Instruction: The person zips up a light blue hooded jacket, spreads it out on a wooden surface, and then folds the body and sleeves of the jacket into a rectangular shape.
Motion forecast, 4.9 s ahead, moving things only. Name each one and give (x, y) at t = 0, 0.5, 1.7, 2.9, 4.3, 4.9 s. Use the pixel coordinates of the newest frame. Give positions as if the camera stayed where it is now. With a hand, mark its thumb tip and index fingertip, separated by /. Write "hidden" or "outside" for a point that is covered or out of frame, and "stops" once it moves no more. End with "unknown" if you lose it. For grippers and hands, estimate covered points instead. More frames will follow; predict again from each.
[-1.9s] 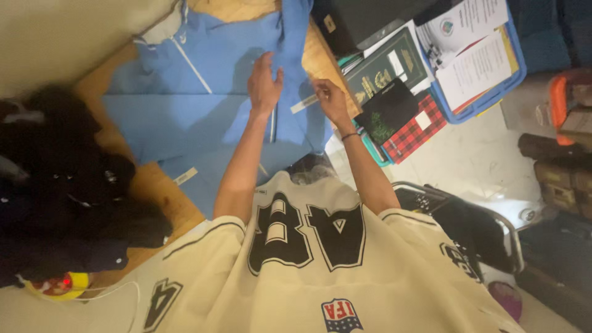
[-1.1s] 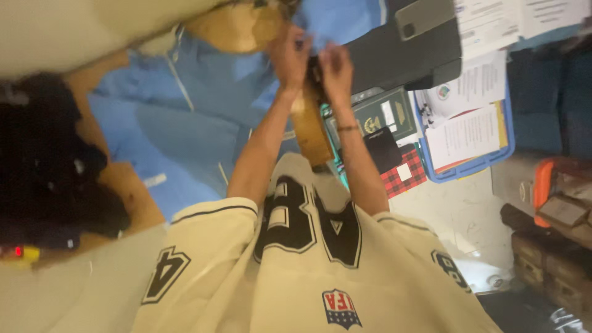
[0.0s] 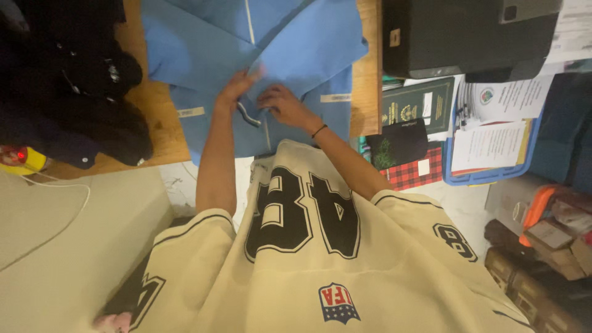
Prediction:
light blue jacket: (259, 65) (249, 60) (235, 74) (278, 61) (270, 47) (266, 49)
left hand: (252, 67)/(257, 65) (262, 47)/(254, 33) (271, 44)/(257, 33) (254, 89)/(245, 81) (254, 84)/(228, 54) (255, 94)/(248, 69)
right hand: (272, 110)/(259, 107) (347, 43)/(349, 38) (322, 56)/(347, 34) (329, 65)/(345, 54) (274, 76)/(277, 53) (283, 72)/(286, 50)

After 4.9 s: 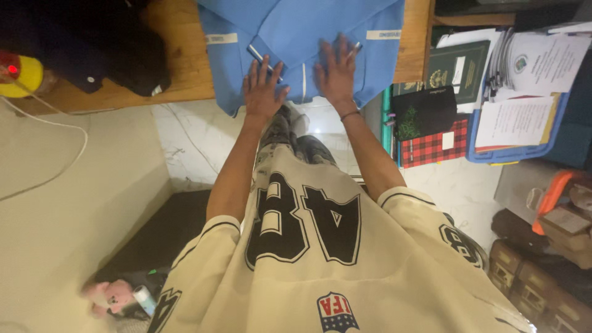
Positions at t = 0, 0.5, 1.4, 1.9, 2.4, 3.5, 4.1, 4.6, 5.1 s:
light blue jacket: (302, 39) (297, 41) (293, 48) (283, 53) (281, 55) (313, 45) (301, 37) (309, 25) (305, 14)
left hand: (287, 91)/(280, 62) (273, 73)/(268, 65) (245, 61)/(230, 37) (236, 78)/(229, 44) (228, 116)/(236, 67) (233, 6)/outside unknown
right hand: (318, 65)/(325, 41) (330, 79)/(340, 56) (352, 17)/(358, 15) (304, 62)/(313, 39) (345, 108)/(352, 107) (396, 98)/(416, 92) (400, 73)/(406, 74) (409, 52)/(413, 52) (420, 39)/(443, 37)

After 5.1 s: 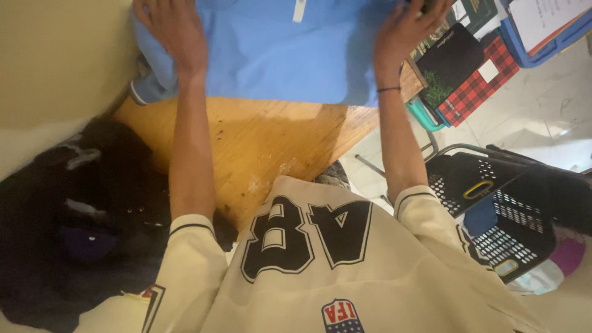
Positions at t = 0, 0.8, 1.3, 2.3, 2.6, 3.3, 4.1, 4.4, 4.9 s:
light blue jacket: (273, 51) (280, 107) (289, 120) (291, 97) (283, 89) (289, 89) (326, 82) (340, 88) (338, 105)
left hand: outside (252, 117)/(242, 101) (240, 101)/(233, 96) (245, 40)/(242, 34) (234, 27)/(228, 28) (214, 68)/(203, 55) (221, 138)/(219, 131) (222, 127)/(228, 128) (249, 141)/(236, 128)
right hand: (402, 2)/outside (315, 106)/(314, 86) (339, 82)/(340, 74) (333, 77)/(337, 57) (356, 68)/(369, 49) (374, 59)/(397, 44) (336, 73)/(334, 54) (280, 113)/(266, 107) (278, 125)/(272, 121)

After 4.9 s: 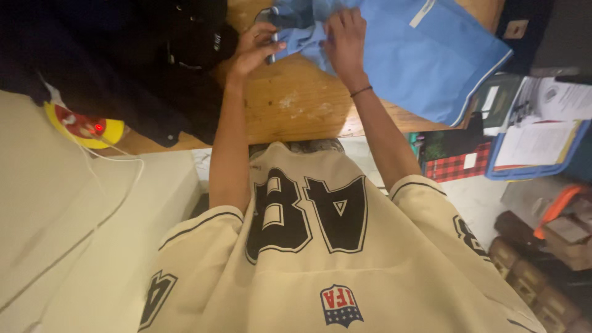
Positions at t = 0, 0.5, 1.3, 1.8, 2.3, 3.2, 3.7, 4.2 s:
light blue jacket: (388, 51) (383, 54) (372, 40) (367, 37) (366, 40) (357, 33) (363, 38) (363, 45)
left hand: (283, 46)/(276, 28) (281, 34)/(275, 15) (269, 48)/(253, 41) (268, 34)/(276, 34) (266, 23)/(263, 28) outside/(241, 0) (266, 26)/(257, 19) (263, 26)/(252, 9)
right hand: (325, 41)/(327, 30) (320, 56)/(320, 51) (280, 48)/(290, 48) (277, 60)/(289, 39) (296, 19)/(299, 2) (313, 26)/(312, 18) unknown

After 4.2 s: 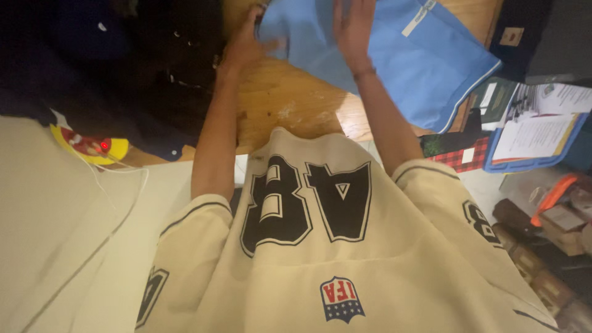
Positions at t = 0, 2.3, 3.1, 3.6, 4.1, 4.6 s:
light blue jacket: (384, 51) (379, 62) (373, 36) (368, 25) (370, 13) outside
left hand: (279, 31)/(267, 13) (280, 30)/(277, 17) (303, 32)/(301, 1) outside outside unknown

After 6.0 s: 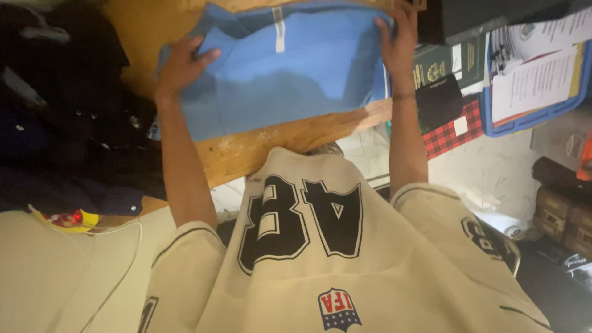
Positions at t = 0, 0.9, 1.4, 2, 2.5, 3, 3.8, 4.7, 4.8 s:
light blue jacket: (278, 72) (279, 57) (278, 51) (278, 81) (260, 102) (256, 107) (263, 102) (265, 96) (265, 96)
left hand: (216, 55)/(203, 42) (255, 44)/(246, 24) (214, 58)/(209, 37) (217, 97)/(205, 94) (227, 117)/(209, 96) (211, 133)/(227, 113) (235, 120)/(226, 81) (230, 70)/(225, 74) (227, 71)/(220, 73)
right hand: (378, 22)/(391, 7) (316, 50)/(324, 23) (338, 53)/(340, 33) (319, 68)/(321, 48) (288, 132)/(306, 125) (293, 156)/(286, 134) (300, 114)/(308, 106) (314, 91)/(321, 94) (310, 96)/(324, 96)

